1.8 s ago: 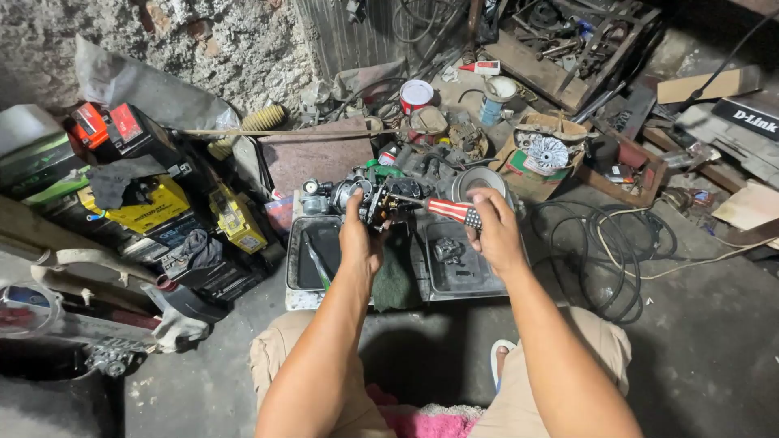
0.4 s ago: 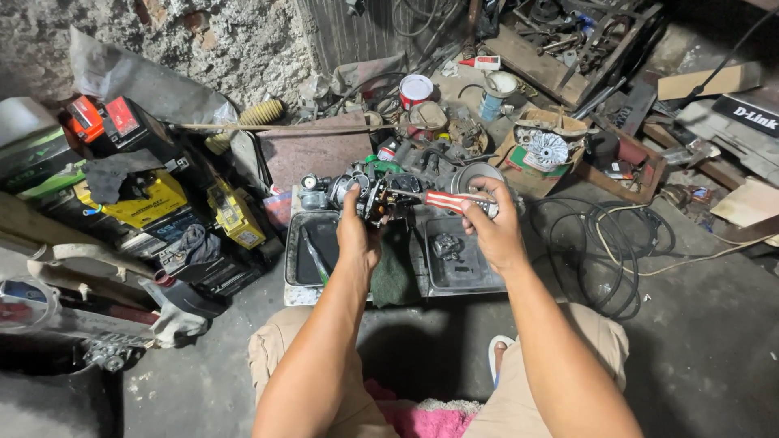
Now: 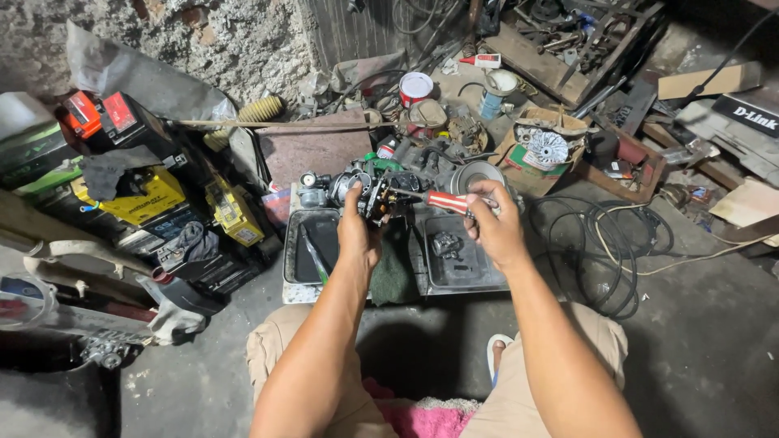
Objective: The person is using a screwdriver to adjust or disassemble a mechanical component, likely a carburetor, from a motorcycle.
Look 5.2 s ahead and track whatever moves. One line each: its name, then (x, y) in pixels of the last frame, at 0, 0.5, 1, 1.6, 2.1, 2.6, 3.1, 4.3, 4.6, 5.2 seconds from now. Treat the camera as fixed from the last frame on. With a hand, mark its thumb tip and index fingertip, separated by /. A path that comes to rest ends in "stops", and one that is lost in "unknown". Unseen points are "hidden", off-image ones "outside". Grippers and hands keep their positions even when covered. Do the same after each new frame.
grey metal carburetor with black cap: (364, 195) (364, 194) (365, 194) (365, 194) (366, 195) (366, 195) (367, 196) (385, 196) stops
screwdriver with stars-and-stripes handle: (444, 201) (442, 202) (443, 200) (445, 199) (448, 199) (476, 216) (483, 231) (429, 215) stops
small orange carburetor float: (386, 202) (384, 200) (386, 200) (386, 200) (385, 200) (387, 202) (387, 201) (409, 205) stops
left hand: (361, 180)/(367, 196) (358, 177)/(373, 190) (358, 178)/(378, 191) (355, 178)/(379, 192) (355, 178)/(378, 192) (356, 179)/(378, 191) (358, 180)/(379, 190) (380, 178)/(403, 196) (384, 176)/(408, 196) (385, 174)/(402, 191)
right hand: (469, 198)/(469, 190) (457, 213)/(463, 193) (460, 206)/(464, 194) (465, 206)/(467, 193) (468, 205)/(470, 194) (491, 211)/(495, 200) (485, 223)/(501, 223) (406, 214)/(416, 188) (411, 207)/(419, 192) (406, 216)/(419, 192)

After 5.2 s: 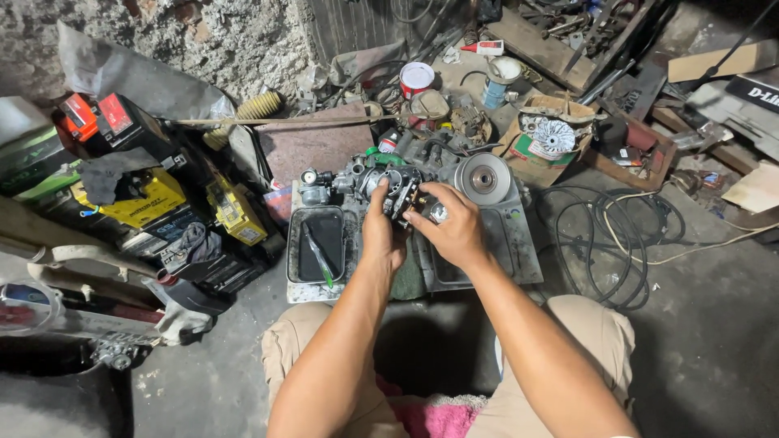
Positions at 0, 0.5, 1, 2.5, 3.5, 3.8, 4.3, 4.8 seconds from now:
grey metal carburetor with black cap: (388, 193) (384, 194) (378, 194) (423, 192) (399, 184) (398, 188) (401, 193) (386, 170)
screwdriver with stars-and-stripes handle: (436, 213) (445, 214) (460, 217) (464, 205) (441, 221) (441, 227) (439, 219) (473, 201)
small orange carburetor float: (413, 204) (416, 197) (448, 213) (452, 267) stops
left hand: (385, 171)/(403, 187) (378, 175)/(401, 189) (353, 176)/(385, 185) (426, 219)/(404, 174) (432, 199)/(375, 164) (429, 225)/(383, 157) (427, 218)/(380, 172) (415, 193)/(360, 151)
right hand: (408, 213)/(421, 188) (415, 210)/(427, 189) (437, 223)/(447, 208) (422, 211)/(449, 164) (426, 216)/(419, 179) (428, 218)/(415, 190) (424, 227)/(431, 167) (481, 174)/(493, 175)

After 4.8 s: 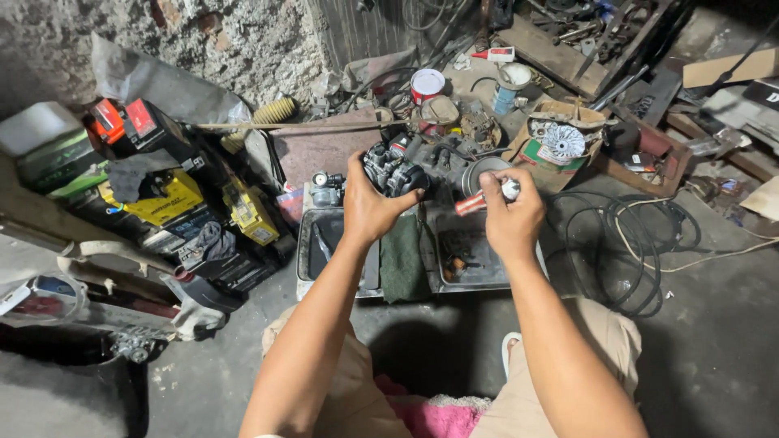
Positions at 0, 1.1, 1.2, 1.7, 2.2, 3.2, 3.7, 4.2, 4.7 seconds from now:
grey metal carburetor with black cap: (392, 170) (369, 177) (368, 177) (374, 179) (382, 181) (380, 179) (375, 180) stops
screwdriver with stars-and-stripes handle: (476, 202) (436, 207) (435, 207) (432, 209) (437, 217) (448, 204) (445, 209) stops
left hand: (419, 193)/(367, 152) (400, 185)/(345, 164) (400, 186)/(344, 164) (405, 189)/(353, 169) (403, 198)/(352, 163) (407, 194)/(351, 167) (402, 197)/(346, 167) (399, 199)/(342, 169) (402, 193)/(341, 168)
right hand: (484, 175)/(496, 176) (438, 216)/(433, 191) (437, 216)/(433, 193) (435, 216)/(431, 195) (449, 216)/(436, 204) (458, 212)/(459, 195) (473, 201)/(464, 204) (461, 202)/(455, 215) (466, 203)/(460, 202)

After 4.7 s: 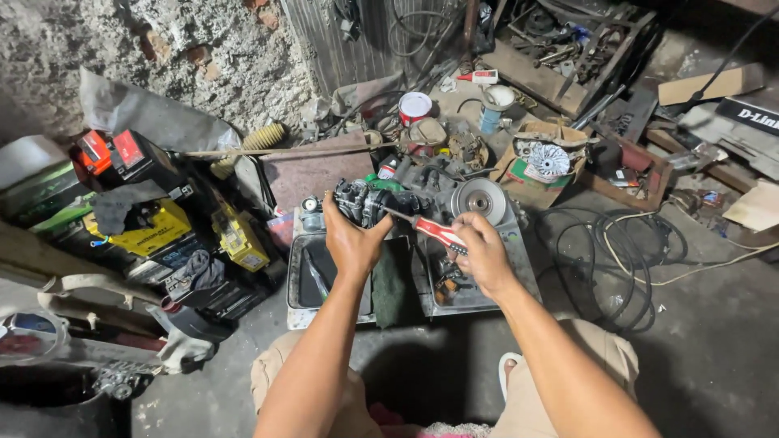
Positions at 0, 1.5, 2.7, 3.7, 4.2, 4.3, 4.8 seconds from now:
right hand: (455, 225)/(449, 224) (445, 230)/(451, 222) stops

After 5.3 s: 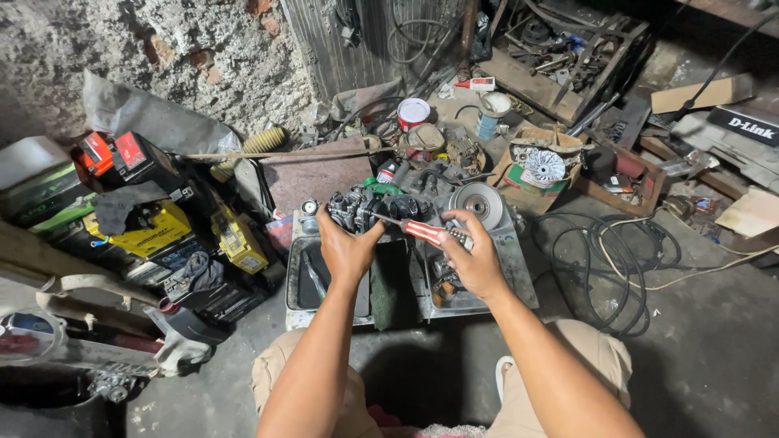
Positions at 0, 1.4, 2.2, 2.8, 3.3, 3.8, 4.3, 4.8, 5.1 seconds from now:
right hand: (440, 233)/(441, 215) (442, 234)/(440, 222) (452, 226)/(442, 220) (446, 231)/(445, 217) (454, 224)/(447, 216) (447, 226)/(439, 226) (460, 222)/(445, 225) (455, 223)/(444, 224) (444, 233)/(448, 222)

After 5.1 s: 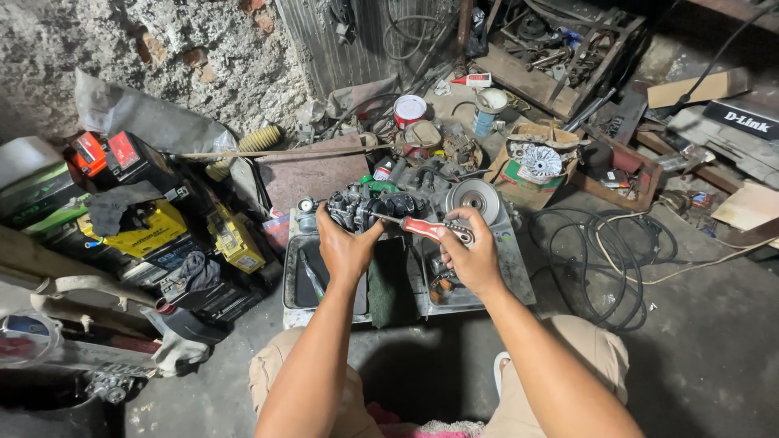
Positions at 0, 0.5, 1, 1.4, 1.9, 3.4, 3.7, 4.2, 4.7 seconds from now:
right hand: (440, 231)/(445, 219) (440, 233)/(454, 213) (443, 227)/(450, 207) (446, 221)/(450, 203) (447, 222)/(446, 209) (448, 222)/(442, 215) stops

